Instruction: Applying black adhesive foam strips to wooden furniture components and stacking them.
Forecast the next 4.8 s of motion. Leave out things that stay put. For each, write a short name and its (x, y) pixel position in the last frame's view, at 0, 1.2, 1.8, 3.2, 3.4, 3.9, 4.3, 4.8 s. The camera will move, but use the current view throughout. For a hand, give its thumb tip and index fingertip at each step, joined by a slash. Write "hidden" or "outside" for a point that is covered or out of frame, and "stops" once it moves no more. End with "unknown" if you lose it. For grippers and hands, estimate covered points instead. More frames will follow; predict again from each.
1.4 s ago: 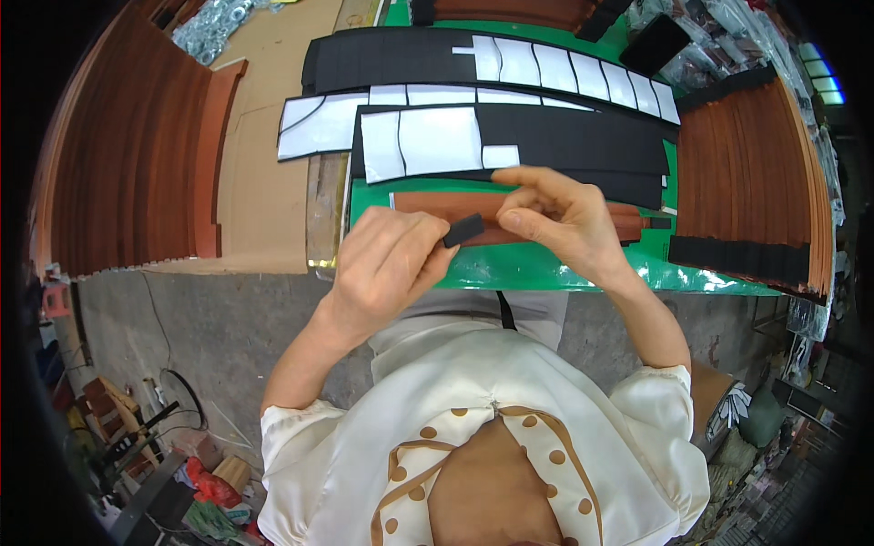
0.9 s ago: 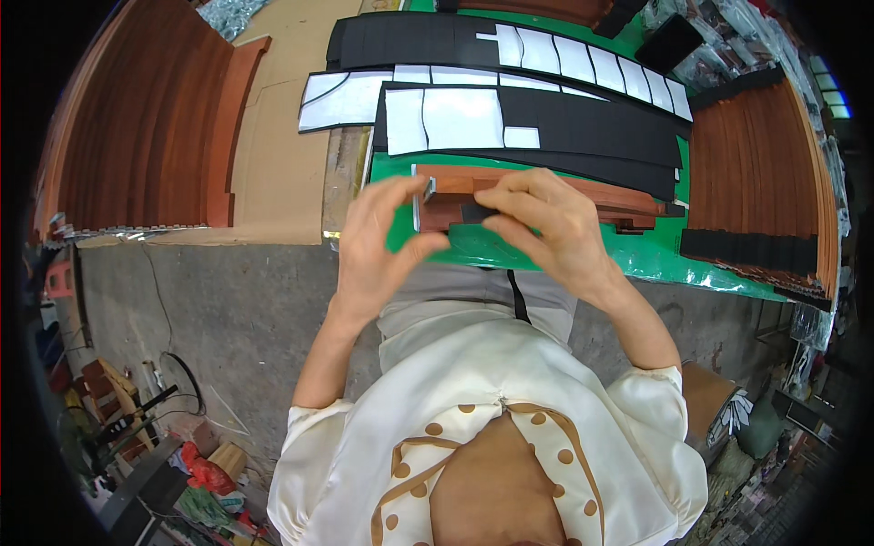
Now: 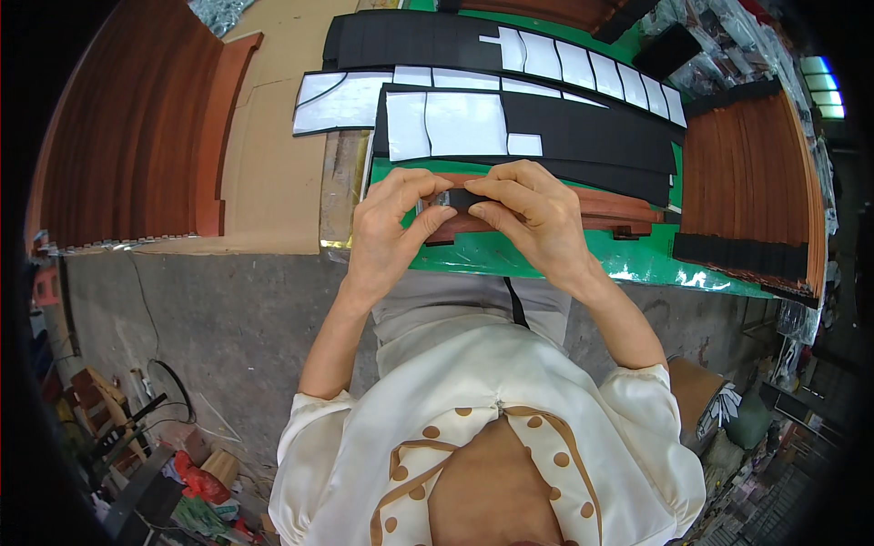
reddish-brown wooden panel: (553, 206) (545, 203) (528, 205) (528, 205) (528, 205) hidden hidden hidden
reddish-brown wooden panel: (220, 131) (220, 131) (220, 131) (490, 158) (580, 188) (587, 199) (559, 210) (559, 210)
left hand: (448, 212)/(441, 185) (411, 203)/(409, 184) (376, 212)/(374, 193) (410, 127)/(434, 111) (550, 207)/(552, 185) (595, 224)/(597, 190) (463, 101)/(475, 78) (464, 93)/(474, 68)
right hand: (477, 210)/(476, 188) (676, 204)/(683, 190) (666, 232)/(667, 222) (660, 219)/(659, 214) (675, 235)/(675, 229) (690, 212)/(690, 206) (556, 63)/(545, 56) (492, 59)/(495, 59)

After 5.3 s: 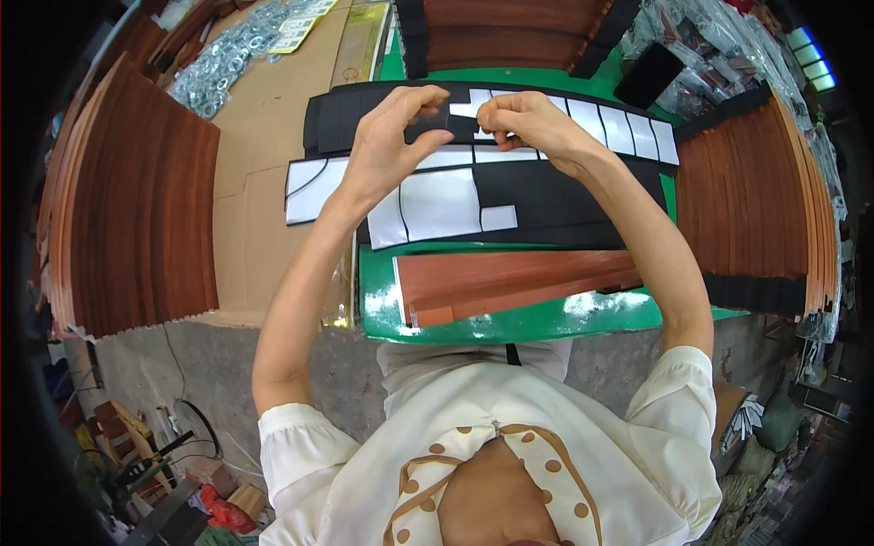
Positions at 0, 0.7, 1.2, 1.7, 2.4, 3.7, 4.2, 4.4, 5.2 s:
black foam strip: (464, 128) (473, 316) (442, 318) (435, 315) stops
black foam strip: (496, 195) (496, 195) (496, 195) (496, 195) (496, 195) (496, 195) (491, 192) (491, 178) (637, 256)
left hand: (442, 136)/(439, 101) (455, 310)/(454, 294) (430, 321)/(417, 288) (432, 315)/(420, 291) (430, 315)/(420, 292) (427, 216)/(448, 206) (446, 233)/(468, 222) (442, 233)/(465, 223) (617, 256)/(625, 234)
right hand: (480, 118)/(480, 133) (495, 309)/(485, 291) (465, 313)/(453, 296) (459, 313)/(445, 297) (457, 313)/(445, 298) (507, 201)/(505, 186) (505, 201)/(505, 195) (508, 178)/(510, 176) (641, 267)/(646, 244)

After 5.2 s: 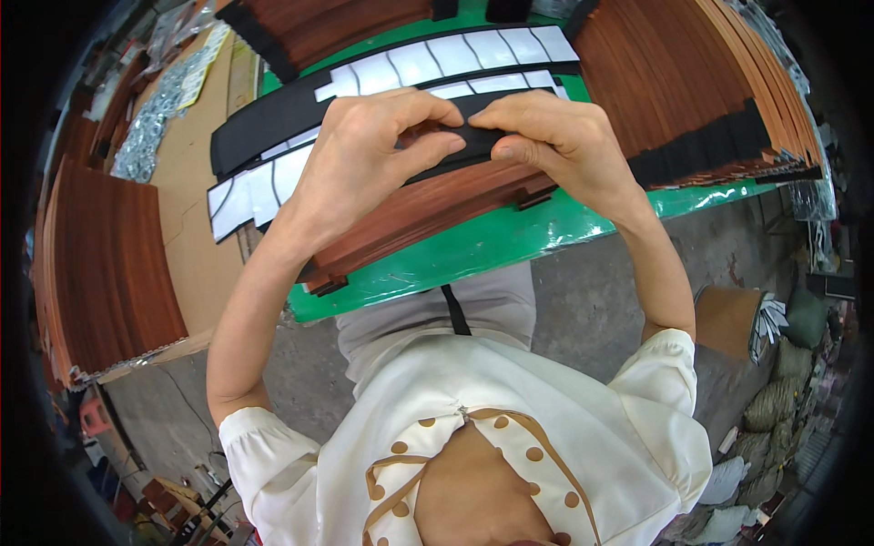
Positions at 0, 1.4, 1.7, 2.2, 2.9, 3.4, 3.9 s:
black foam strip: (471, 136) (549, 158) (549, 159) (554, 155) stops
left hand: (449, 146)/(451, 121) (530, 175)/(523, 160) (531, 175)/(525, 158) stops
right hand: (490, 148)/(481, 121) (560, 168)/(552, 151) (559, 169)/(551, 150) (563, 164)/(555, 145) (569, 160)/(562, 147) stops

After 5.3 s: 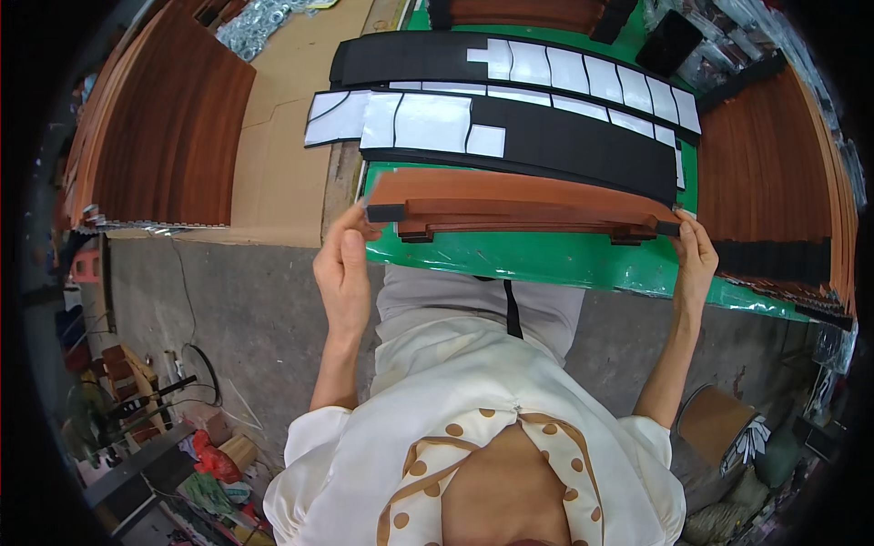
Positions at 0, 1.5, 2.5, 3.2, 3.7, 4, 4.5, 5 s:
stack of reddish-brown wooden panels: (522, 201) (522, 201) (529, 217) (523, 226) (530, 210) outside outside outside
left hand: (352, 226)/(370, 204) (409, 206)/(394, 186) (401, 240)/(391, 159) (410, 244)/(401, 176) (382, 245)/(370, 161) outside outside outside
right hand: (684, 221)/(675, 212) (653, 230)/(646, 221) (642, 248)/(657, 202) (619, 264)/(652, 206) (655, 262)/(670, 202) (735, 43)/(707, 40) outside outside

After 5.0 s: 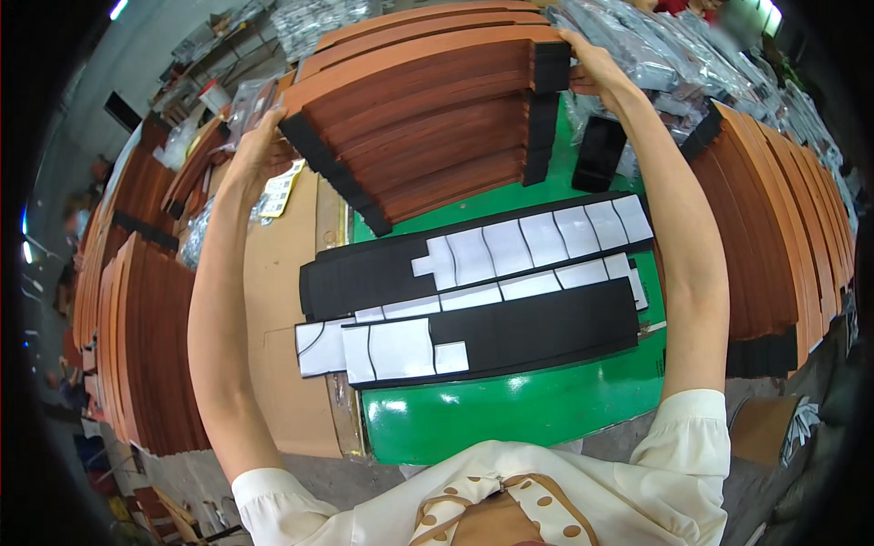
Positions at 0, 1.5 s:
left hand: (285, 107)/(298, 132) (265, 129)/(283, 129)
right hand: (560, 33)/(559, 55) (601, 68)/(603, 70)

